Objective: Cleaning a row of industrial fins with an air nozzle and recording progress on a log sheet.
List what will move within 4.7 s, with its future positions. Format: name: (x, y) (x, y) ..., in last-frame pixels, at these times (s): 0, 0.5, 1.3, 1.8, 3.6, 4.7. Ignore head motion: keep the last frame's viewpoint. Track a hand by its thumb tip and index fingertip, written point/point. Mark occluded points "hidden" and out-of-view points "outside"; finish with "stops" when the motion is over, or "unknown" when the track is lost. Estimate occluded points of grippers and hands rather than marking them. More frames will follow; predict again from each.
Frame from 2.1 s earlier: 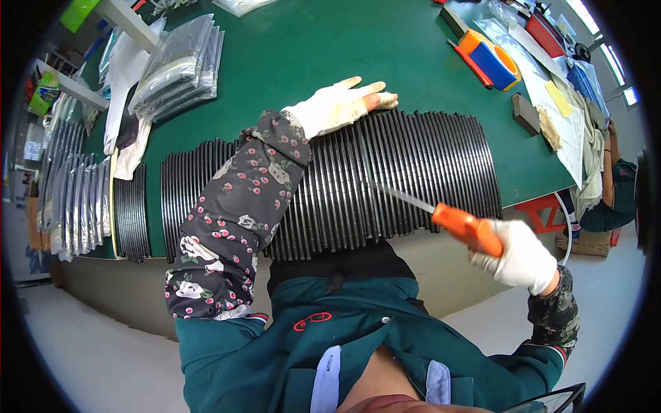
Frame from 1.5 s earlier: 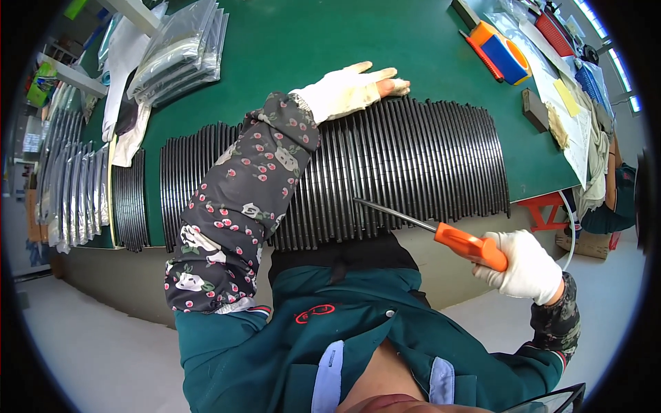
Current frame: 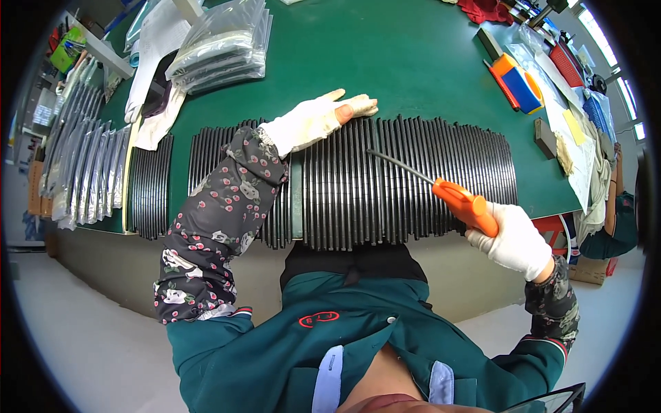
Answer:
orange air blow gun: (462, 202) (448, 209) (432, 242) (463, 237) (381, 216) (332, 237)
long row of black fins: (349, 184) (349, 185) (345, 182) (357, 182) (328, 176) hidden
left hand: (348, 120)/(372, 103) (350, 126)/(373, 104) (291, 146)/(303, 108) (324, 160)/(346, 122) (250, 148)/(262, 116) unknown
right hand: (470, 240)/(472, 221) (460, 240)/(462, 221) (445, 278)/(449, 259) (467, 275)/(473, 261) (400, 251)/(407, 231) (359, 267)/(366, 247)

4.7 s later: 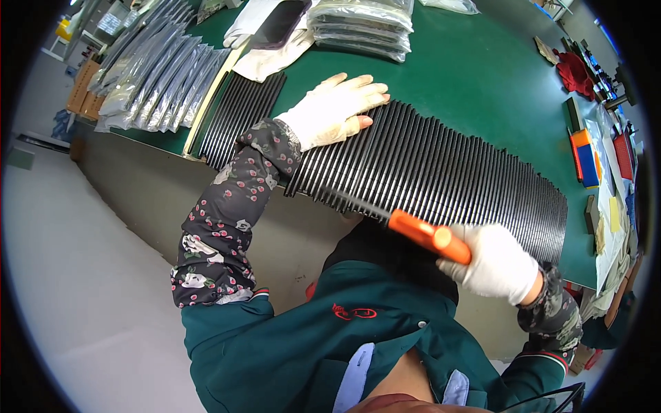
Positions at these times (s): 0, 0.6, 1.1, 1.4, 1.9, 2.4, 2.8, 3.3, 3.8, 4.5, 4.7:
orange air blow gun: (423, 232) (471, 212) (478, 230) (478, 240) (501, 253) (466, 275) (475, 280) (504, 268) (497, 265) (521, 275) (509, 278)
long row of black fins: hidden (422, 177) (432, 181) (433, 184) (438, 187) (438, 189) (439, 188) (441, 189) stops
right hand: (441, 268)/(448, 252) (474, 258)/(475, 237) (480, 266)/(486, 249) (479, 278)/(485, 263) (498, 290)/(500, 274) (471, 305)/(481, 290) (482, 307)/(490, 293) (501, 299)/(503, 284) (497, 295)/(502, 280) (513, 305)/(516, 294) (505, 307)/(509, 294)

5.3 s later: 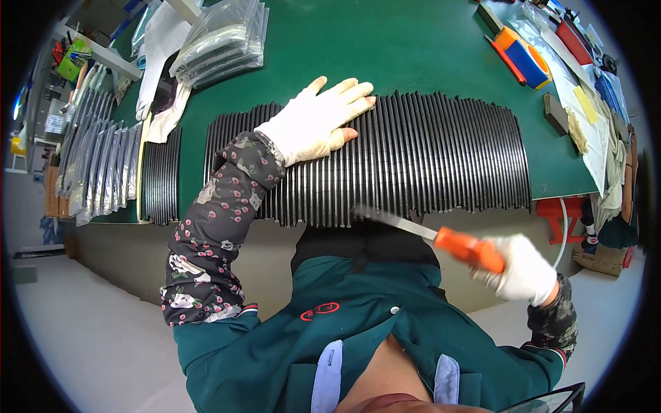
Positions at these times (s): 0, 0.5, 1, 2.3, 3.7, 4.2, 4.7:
orange air blow gun: (465, 248) (500, 238) (505, 252) (527, 241) (537, 249) (548, 263) (567, 232)
left hand: (355, 135)/(370, 100) (350, 137)/(368, 99) (402, 137)/(419, 101) (403, 131)/(425, 97) (431, 139)/(446, 106) (467, 157)/(484, 128) (457, 149)/(481, 126)
right hand: (474, 278)/(478, 261) (495, 269)/(499, 256) (502, 282)/(506, 271) (517, 274)/(517, 262) (525, 277)/(527, 269) (532, 292)/(535, 284) (546, 259)/(548, 250)

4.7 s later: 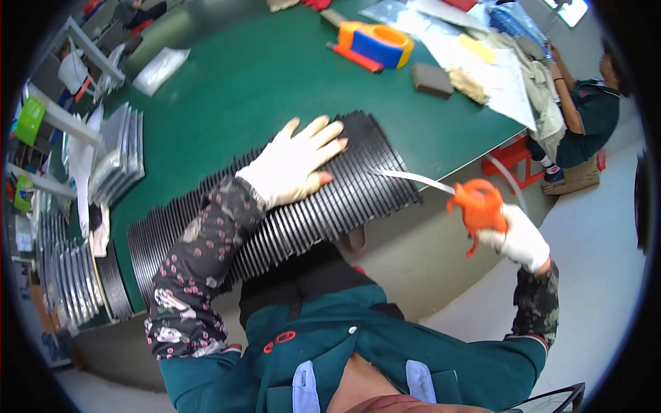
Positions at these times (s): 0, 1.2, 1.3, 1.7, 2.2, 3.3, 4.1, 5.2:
orange air blow gun: (477, 204) (422, 53) stops
beige glove rag: (469, 86) (486, 64) (478, 56) (293, 158) (268, 182) (157, 235) (136, 259) (180, 259)
left hand: (325, 177)/(342, 142) (248, 285)/(232, 229) (250, 281)/(230, 227) (217, 313)/(186, 266) (176, 318)/(144, 284) (143, 313)/(131, 273) (142, 331)/(113, 282) (149, 321)/(115, 279)
right hand: (477, 237)/(478, 226) (505, 70)/(498, 55) (493, 64)/(478, 45) (315, 128)/(285, 114) (291, 204)/(265, 165) (178, 253)/(153, 248) (145, 273)/(136, 267) (207, 289)/(192, 278)

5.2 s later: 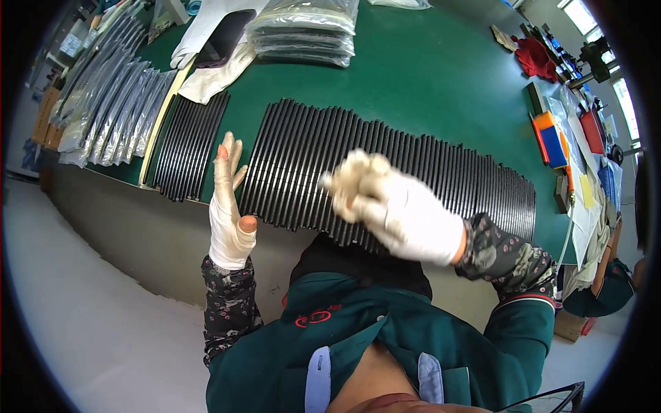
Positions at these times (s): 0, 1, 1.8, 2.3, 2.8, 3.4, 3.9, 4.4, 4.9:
beige glove rag: (351, 184) (394, 221) (460, 210) (517, 178) (529, 189) (523, 186) (513, 189) (487, 252) (478, 240)
long row of black fins: (384, 170) (384, 170) (384, 170) (384, 170) (384, 170) (384, 170) (384, 170) (404, 204) (410, 209)
left hand: (253, 231)/(213, 140) (254, 215)/(212, 140) (234, 203)/(203, 140) (228, 194)/(202, 133) (212, 182)/(190, 128) (247, 158)/(213, 94) (509, 169)/(525, 165) (516, 195)/(527, 181) (517, 198)/(530, 184)
right hand: (360, 234)/(346, 211) (436, 237)/(407, 248) (503, 232)/(496, 218) (533, 206)/(534, 197) (534, 208)/(541, 195) (539, 210)/(538, 196) (532, 211)/(530, 201) (511, 268)/(509, 263) (507, 256)/(506, 249)

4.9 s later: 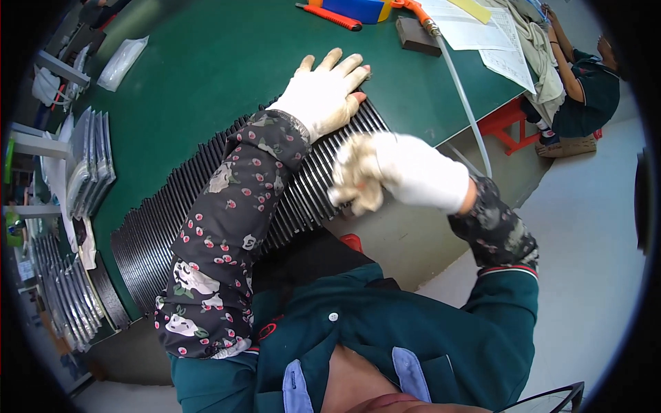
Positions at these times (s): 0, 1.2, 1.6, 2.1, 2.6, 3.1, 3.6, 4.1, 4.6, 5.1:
beige glove rag: (356, 173) (366, 221) (296, 248) (297, 288) (286, 295) (254, 166) (267, 164) stops
long row of black fins: (279, 196) (271, 205) (252, 203) (250, 209) (238, 202) stops
left hand: (358, 96)/(364, 67) (359, 82)/(362, 44) (290, 116)/(295, 80) (296, 113)/(301, 78) (300, 111)/(303, 75) (221, 118)/(218, 86) (216, 121)/(214, 91) (212, 128)/(211, 96) (211, 131)/(210, 100) (210, 113)/(208, 84)
right hand: (366, 186)/(353, 183) (395, 218)/(376, 214) (316, 256)/(303, 251) (319, 294)/(287, 286) (304, 283)/(281, 281) (278, 168)/(266, 161) (432, 31)/(433, 23) (452, 52)/(454, 50) (455, 60)/(455, 55) (461, 87)/(456, 74)

